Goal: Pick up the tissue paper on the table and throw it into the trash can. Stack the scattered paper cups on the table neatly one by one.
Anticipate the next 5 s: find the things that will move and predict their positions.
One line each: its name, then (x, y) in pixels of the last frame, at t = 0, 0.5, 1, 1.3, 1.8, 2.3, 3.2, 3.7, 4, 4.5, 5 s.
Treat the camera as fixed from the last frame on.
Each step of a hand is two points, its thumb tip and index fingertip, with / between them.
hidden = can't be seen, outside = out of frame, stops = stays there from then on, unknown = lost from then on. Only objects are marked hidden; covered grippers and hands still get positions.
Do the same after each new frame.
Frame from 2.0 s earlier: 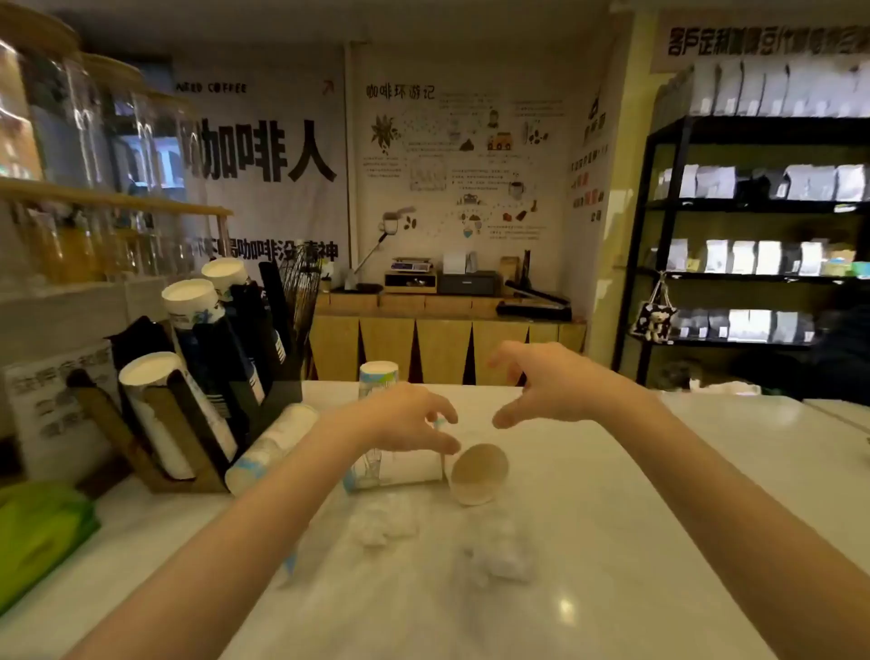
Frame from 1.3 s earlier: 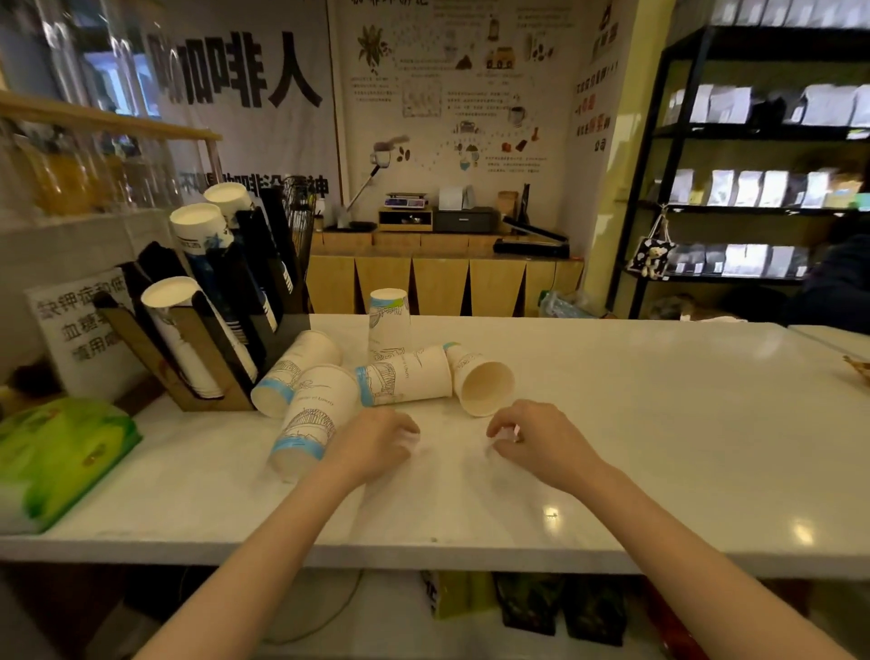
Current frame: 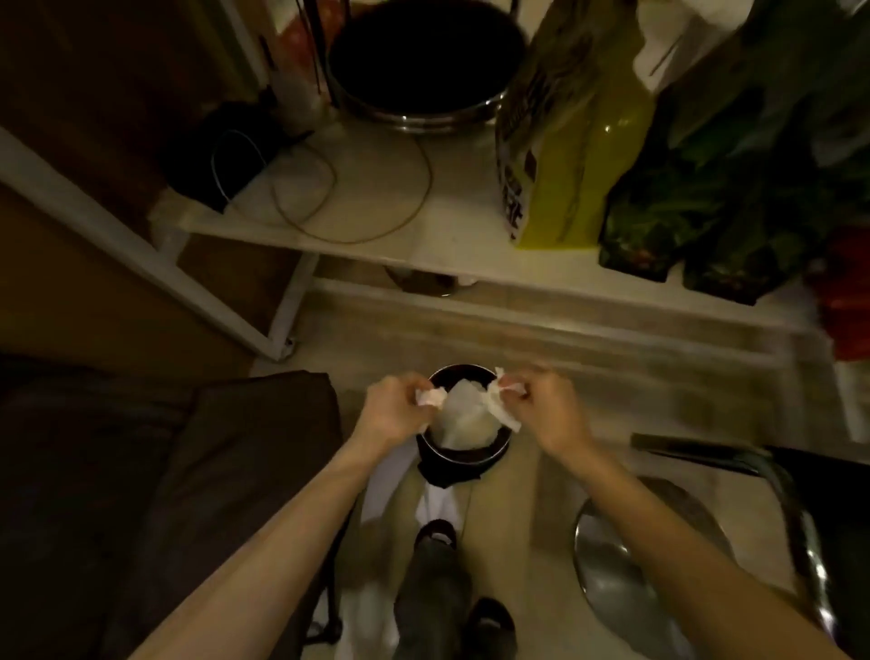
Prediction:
crumpled white tissue: (431, 397) (455, 425) (459, 427) hidden hidden hidden hidden hidden hidden hidden hidden
crumpled white tissue: (500, 401) (477, 429) (484, 426) hidden hidden hidden hidden hidden hidden hidden hidden
left hand: (438, 405)/(433, 388) (457, 432)/(457, 419) (453, 444)/(448, 420) (487, 418)/(474, 383) (737, 244)/(689, 133) unknown
right hand: (509, 391)/(500, 386) (488, 426)/(484, 419) (502, 425)/(501, 406) (521, 392)/(524, 356) (794, 218)/(829, 38) unknown

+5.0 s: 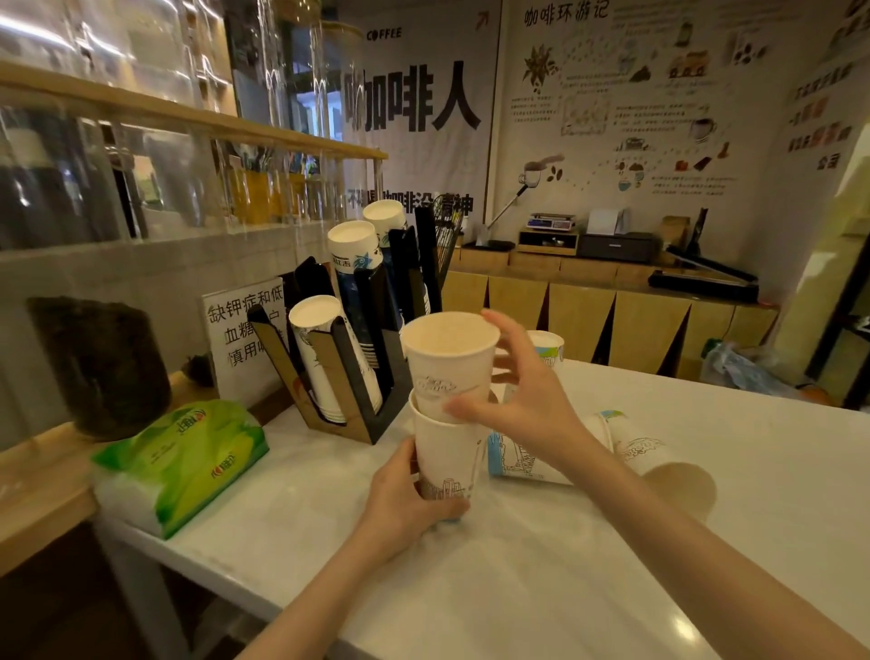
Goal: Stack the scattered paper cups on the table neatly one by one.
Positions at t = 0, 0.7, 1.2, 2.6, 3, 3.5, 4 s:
white paper cup with blue base: (450, 367) (451, 396) (450, 396) hidden hidden hidden hidden
white paper cup with blue base: (530, 456) (530, 456) (576, 453) (449, 339) (453, 384) hidden hidden
white paper cup with blue base: (658, 468) (658, 468) (647, 481) (570, 327) (506, 299) (447, 365) (465, 364)
left hand: (474, 502)/(440, 429) (490, 472)/(405, 368) (614, 485)/(620, 395) (485, 356)/(417, 262) (478, 404)/(423, 340) (478, 414)/(418, 340) (487, 396)/(446, 326)
right hand: (445, 400)/(477, 309) (482, 432)/(507, 345) (616, 431)/(662, 399) (574, 328)/(573, 326) (525, 328)/(529, 255) (484, 406)/(433, 371) (472, 430)/(484, 336)

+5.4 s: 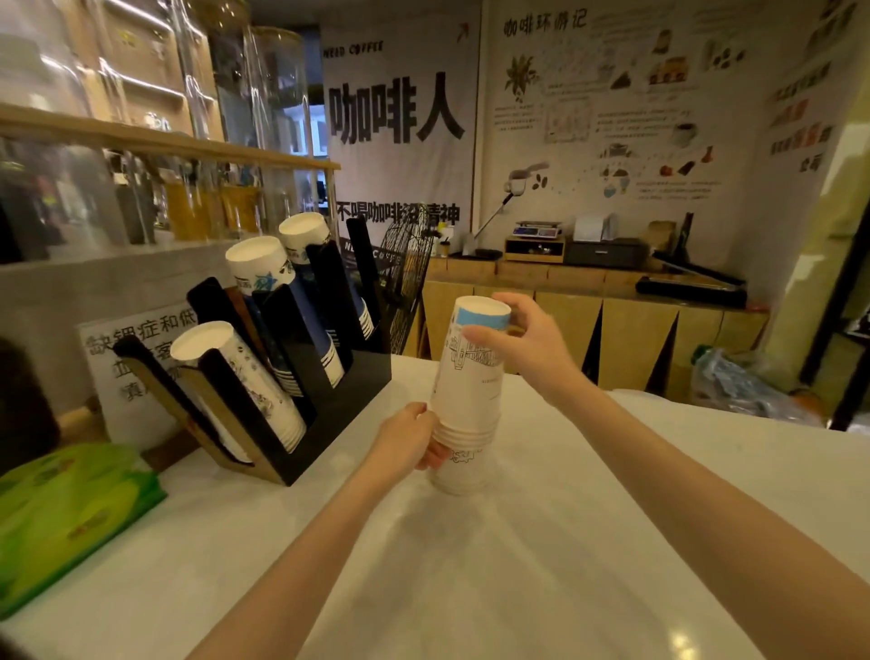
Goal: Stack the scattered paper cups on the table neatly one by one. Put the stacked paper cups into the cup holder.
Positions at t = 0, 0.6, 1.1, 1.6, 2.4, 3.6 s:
white paper cup with blue base: (472, 361) (463, 394) (461, 396) (374, 294) (119, 230) (186, 331)
white paper cup with blue base: (459, 465) (459, 465) (462, 486) hidden hidden hidden
left hand: (431, 416)/(446, 417) (453, 452)/(425, 411) (468, 469)/(437, 408) (358, 382)/(322, 309) (136, 317)/(147, 267) (210, 356)/(193, 297)
right hand: (464, 326)/(490, 294) (455, 406)/(475, 367) (460, 439)/(472, 415) (350, 361)/(365, 335) (135, 300)/(189, 261) (266, 353)/(252, 367)

